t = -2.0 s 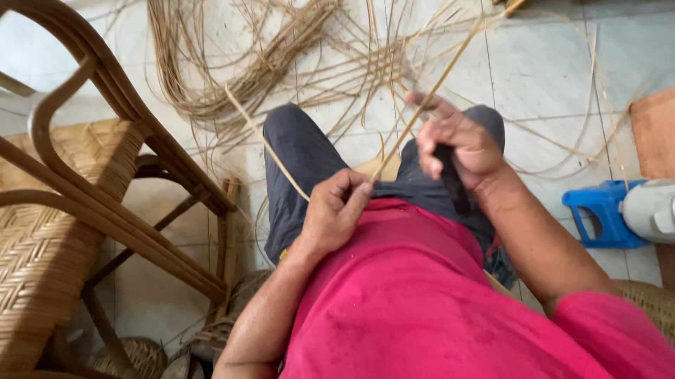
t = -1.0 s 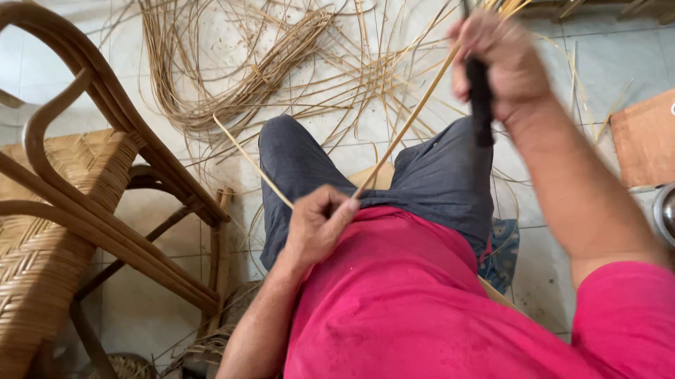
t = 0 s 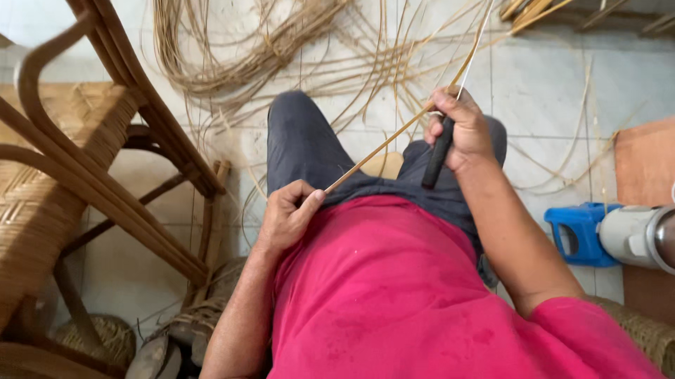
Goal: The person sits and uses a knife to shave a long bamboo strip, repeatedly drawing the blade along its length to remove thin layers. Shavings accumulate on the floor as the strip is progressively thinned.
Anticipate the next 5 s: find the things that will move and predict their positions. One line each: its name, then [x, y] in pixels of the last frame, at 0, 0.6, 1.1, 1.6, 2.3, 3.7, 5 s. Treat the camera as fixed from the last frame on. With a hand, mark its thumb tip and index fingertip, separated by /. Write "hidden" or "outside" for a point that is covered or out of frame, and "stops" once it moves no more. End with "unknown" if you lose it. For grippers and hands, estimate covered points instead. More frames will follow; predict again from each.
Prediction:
black-handled knife: [454, 103] [425, 146] [366, 181] [423, 155] [381, 186] [462, 128] [485, 158]
long bamboo strip: [374, 153] [352, 156] [367, 154] [367, 162] [368, 181] [477, 113] [397, 173]
left hand: [320, 192]/[319, 202] [328, 187]/[329, 195] [347, 183]/[353, 188] [334, 201]/[340, 204] [341, 203]/[342, 203] [396, 153]/[395, 135] [367, 199]/[372, 200]
right hand: [438, 93]/[444, 96] [419, 121]/[398, 116] [376, 183]/[355, 155] [412, 149]/[398, 121] [388, 188]/[370, 168] [464, 150]/[449, 132] [497, 117]/[498, 124]

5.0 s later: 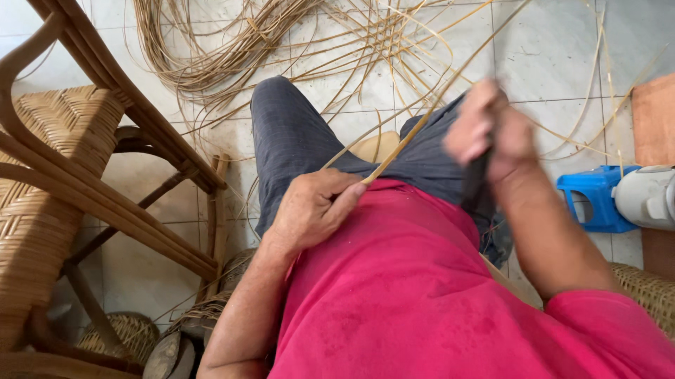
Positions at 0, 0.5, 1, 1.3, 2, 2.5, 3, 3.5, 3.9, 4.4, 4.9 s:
black-handled knife: [487, 132] [439, 189] [399, 180] [392, 187] [386, 187] [388, 192] [416, 167] [405, 181] [401, 194] [436, 151] [400, 184]
long bamboo strip: [392, 156] [398, 155] [407, 146] [400, 154] [397, 154] [401, 162] [402, 165] [404, 155] [405, 164] [409, 166] [398, 153]
left hand: [362, 187]/[368, 186] [375, 177]/[390, 162] [393, 165]/[398, 169] [391, 180]/[395, 184] [376, 183]/[375, 194] [389, 200]/[394, 185] [380, 190]/[394, 188] [394, 188]/[404, 176] [400, 185]/[413, 193] [389, 191]/[404, 180] [380, 179]/[391, 173]
right hand: [498, 86]/[500, 94] [430, 171]/[404, 149] [406, 195]/[384, 144] [400, 202]/[379, 145] [391, 201]/[375, 152] [401, 209]/[376, 154] [423, 176]/[392, 146] [408, 196]/[384, 152] [404, 205]/[379, 156] [431, 165]/[409, 128] [418, 190]/[387, 147]

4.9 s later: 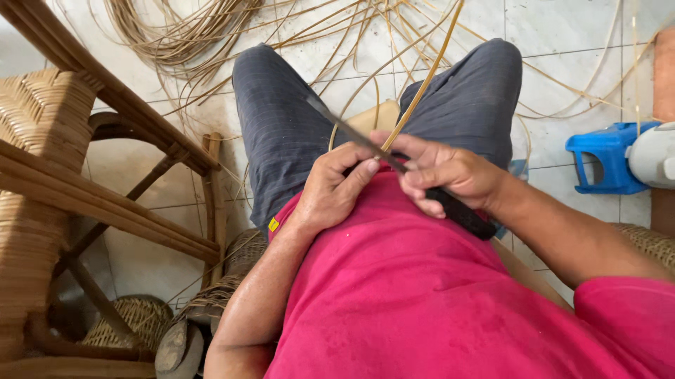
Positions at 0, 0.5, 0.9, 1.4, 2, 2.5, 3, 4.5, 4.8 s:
black-handled knife: [399, 166] [456, 113] [470, 100] [414, 112] [435, 104] [453, 79] [532, 131] [522, 118] [471, 93]
long bamboo strip: [395, 133] [390, 127] [388, 97] [397, 108] [410, 119] [321, 99] [365, 94] [369, 133] [356, 68]
left hand: [376, 163]/[389, 155] [372, 161]/[384, 155] [364, 141]/[375, 133] [376, 145]/[376, 130] [386, 142]/[391, 131] [263, 118]/[274, 120] [328, 134]/[333, 137] [329, 175]/[342, 162] [332, 108]/[342, 95]
right hand: [419, 173]/[383, 125] [445, 114]/[417, 78] [448, 120]/[447, 114] [387, 130]/[393, 131] [400, 131]/[402, 132] [449, 96]/[453, 93] [503, 119]/[504, 120] [520, 96]/[492, 91] [476, 72]/[442, 49]

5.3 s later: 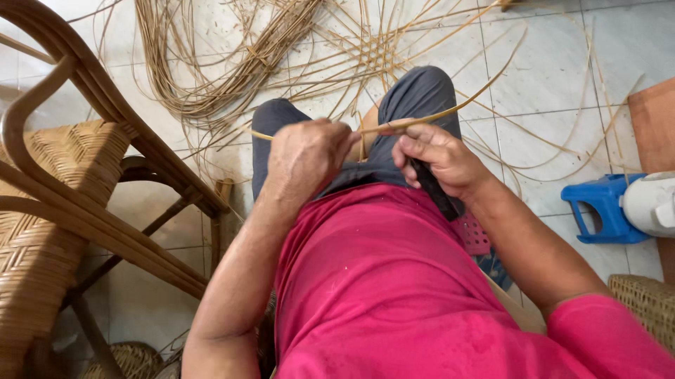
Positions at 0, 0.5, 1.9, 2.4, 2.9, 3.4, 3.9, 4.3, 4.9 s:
black-handled knife: [417, 163] [410, 184] [423, 134] [403, 188] [418, 181] [563, 72] [483, 114] [442, 183] [523, 126]
long bamboo strip: [374, 130] [372, 168] [366, 164] [375, 169] [372, 175] [404, 102] [406, 145] [395, 167] [388, 169]
left hand: [357, 141]/[350, 148] [360, 191]/[372, 186] [343, 204]/[347, 201] [357, 195]/[360, 192] [344, 208]/[349, 203] [339, 107]/[335, 115] [376, 168]/[390, 163] [373, 193]/[390, 192] [360, 202]/[374, 197]
right hand: [406, 142]/[387, 131] [391, 167]/[367, 145] [406, 132]/[385, 110] [389, 179]/[373, 156] [400, 157]/[385, 140] [564, 55]/[550, 50] [484, 92]/[466, 96] [422, 142]/[402, 148] [509, 128]/[481, 131]

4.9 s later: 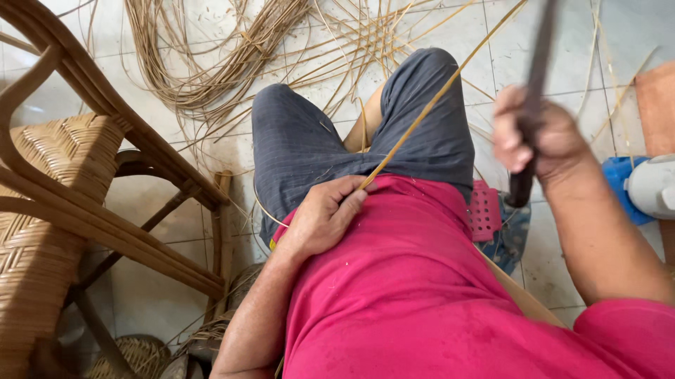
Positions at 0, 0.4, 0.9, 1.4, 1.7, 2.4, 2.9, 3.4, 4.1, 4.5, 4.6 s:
black-handled knife: [532, 105] [482, 104] [420, 188] [450, 135] [436, 186] [411, 192] [440, 121] [430, 133] [424, 175] [407, 153] [400, 155]
long bamboo strip: [390, 155] [385, 175] [391, 158] [403, 146] [403, 145] [399, 144] [411, 147] [413, 145] [400, 146] [393, 150] [388, 152]
left hand: [362, 191]/[377, 185] [356, 208]/[368, 203] [371, 184]/[378, 183] [381, 171]/[389, 172] [381, 174]/[389, 174] [378, 175]/[387, 171] [393, 180]/[398, 160] [393, 107]/[381, 113] [377, 179]/[386, 182] [368, 189]/[380, 183] [363, 189]/[380, 173]
right hand: [518, 108]/[487, 112] [472, 87]/[465, 107] [406, 171]/[379, 149] [439, 121]/[420, 107] [418, 160]/[401, 139] [400, 171]/[380, 146] [419, 117]/[422, 107] [410, 139]/[412, 128] [410, 158]/[395, 140] [406, 152]/[390, 131] [399, 159]/[386, 136]

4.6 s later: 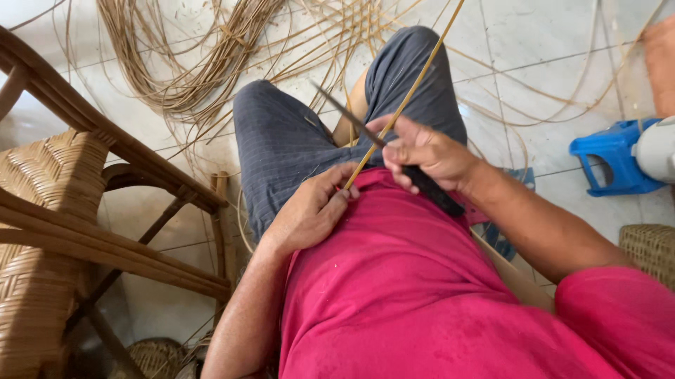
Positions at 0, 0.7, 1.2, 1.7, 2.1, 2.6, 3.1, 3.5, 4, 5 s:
black-handled knife: [388, 151] [377, 166] [362, 163] [380, 163] [369, 178] [421, 173] [421, 149] [475, 29] outside [421, 109]
long bamboo strip: [373, 149] [383, 133] [370, 136] [359, 142] [372, 142] [360, 146] [371, 164] [371, 129] [356, 107] [378, 138]
left hand: [350, 191]/[367, 171] [368, 156]/[371, 178] [352, 166]/[351, 180] [345, 178]/[360, 171] [352, 185]/[360, 184] [336, 191]/[351, 179] [349, 201]/[363, 188] [334, 187]/[345, 168] [316, 168]/[333, 154] [349, 180]/[364, 173]
right hand: [387, 155]/[372, 131] [379, 176]/[359, 143] [365, 178]/[353, 143] [387, 172]/[367, 142] [370, 188]/[349, 151] [412, 168]/[384, 140] [391, 139]/[388, 136] [428, 28]/[432, 33] outside [410, 115]/[390, 94]

